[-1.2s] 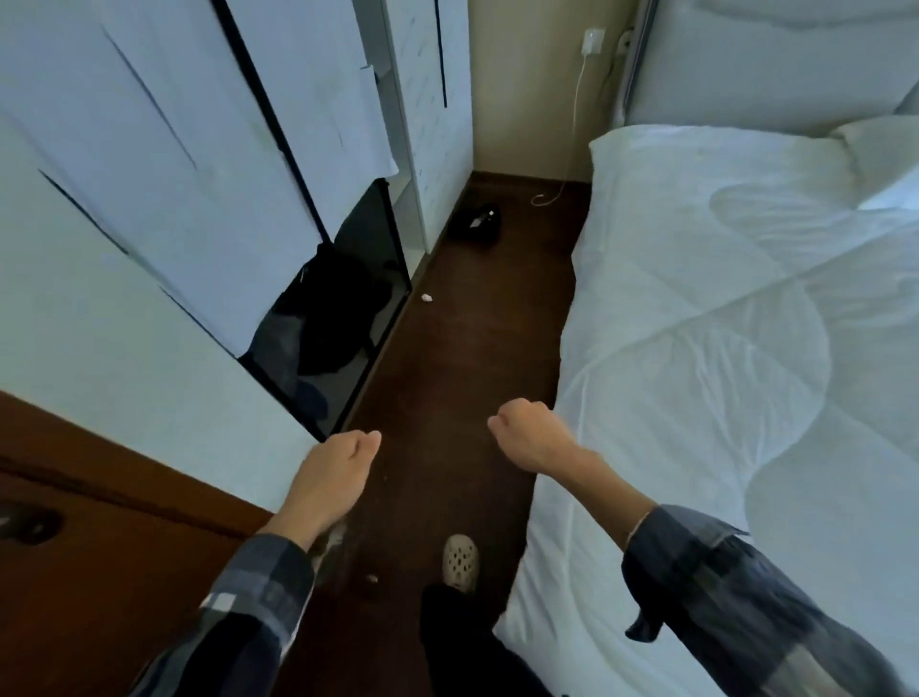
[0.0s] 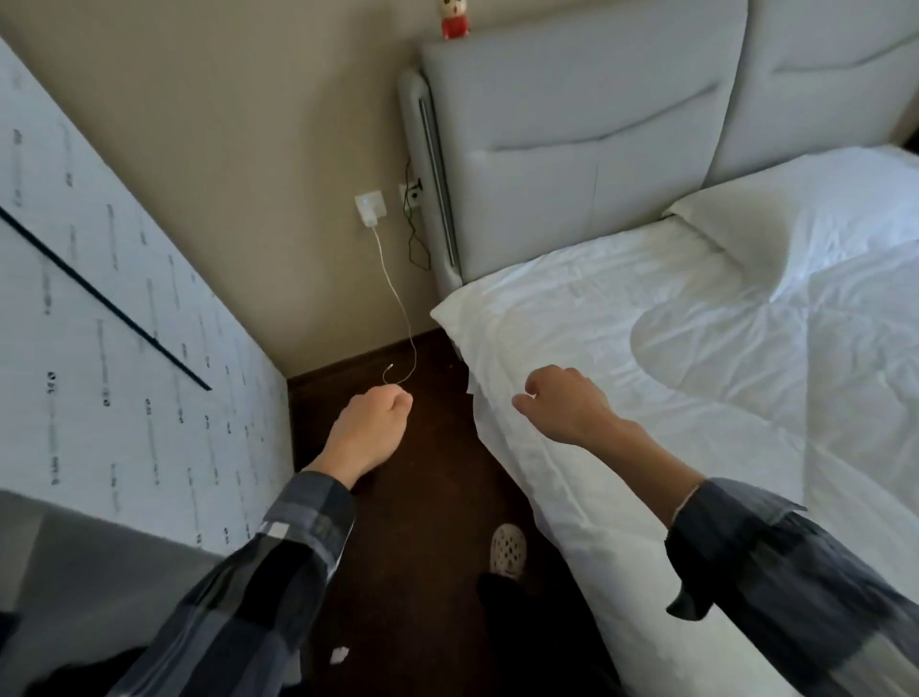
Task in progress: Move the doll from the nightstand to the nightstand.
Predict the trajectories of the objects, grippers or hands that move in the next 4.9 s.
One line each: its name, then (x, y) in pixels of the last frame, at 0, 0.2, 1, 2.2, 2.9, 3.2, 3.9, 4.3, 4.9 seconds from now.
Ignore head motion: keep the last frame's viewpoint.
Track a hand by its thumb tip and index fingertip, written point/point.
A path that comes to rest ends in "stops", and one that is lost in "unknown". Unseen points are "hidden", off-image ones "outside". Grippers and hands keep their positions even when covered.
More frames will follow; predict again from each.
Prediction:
cartoon boy doll in red shirt: (454, 14) (454, 14) (454, 14) (676, 49) outside hidden hidden hidden hidden
left hand: (402, 395)/(396, 424) (412, 269)/(405, 286) (428, 52)/(421, 71) (653, 73)/(670, 73) outside unknown
right hand: (517, 393)/(534, 404) (494, 272)/(506, 284) (458, 73)/(469, 75) (652, 21)/(703, 17) unknown

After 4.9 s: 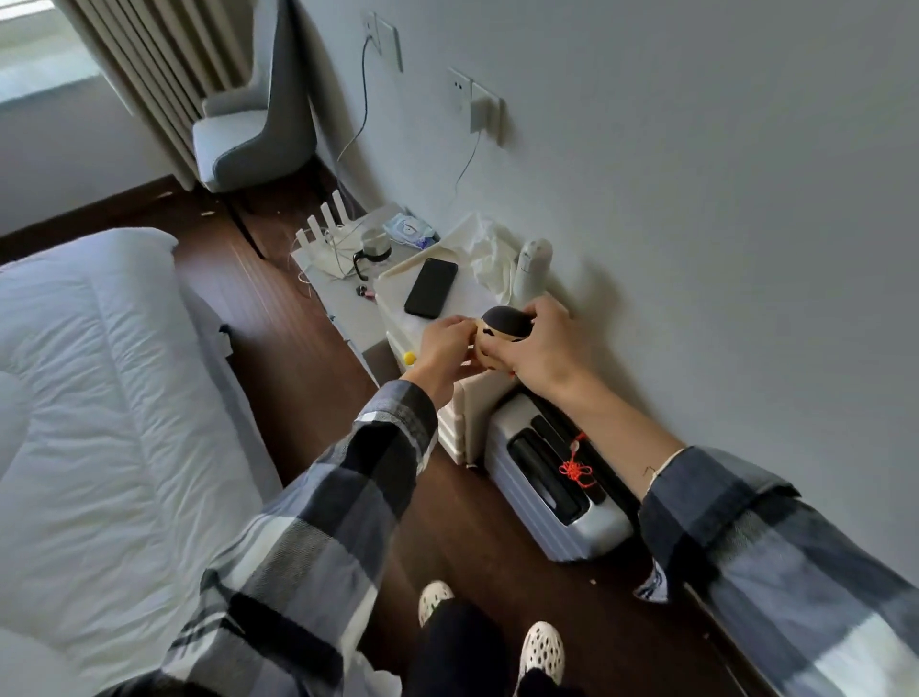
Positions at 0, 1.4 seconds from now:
cartoon boy doll in red shirt: (503, 336) (472, 320)
left hand: (474, 334)/(487, 332) (471, 307)/(472, 324)
right hand: (474, 336)/(514, 319) (451, 320)/(481, 318)

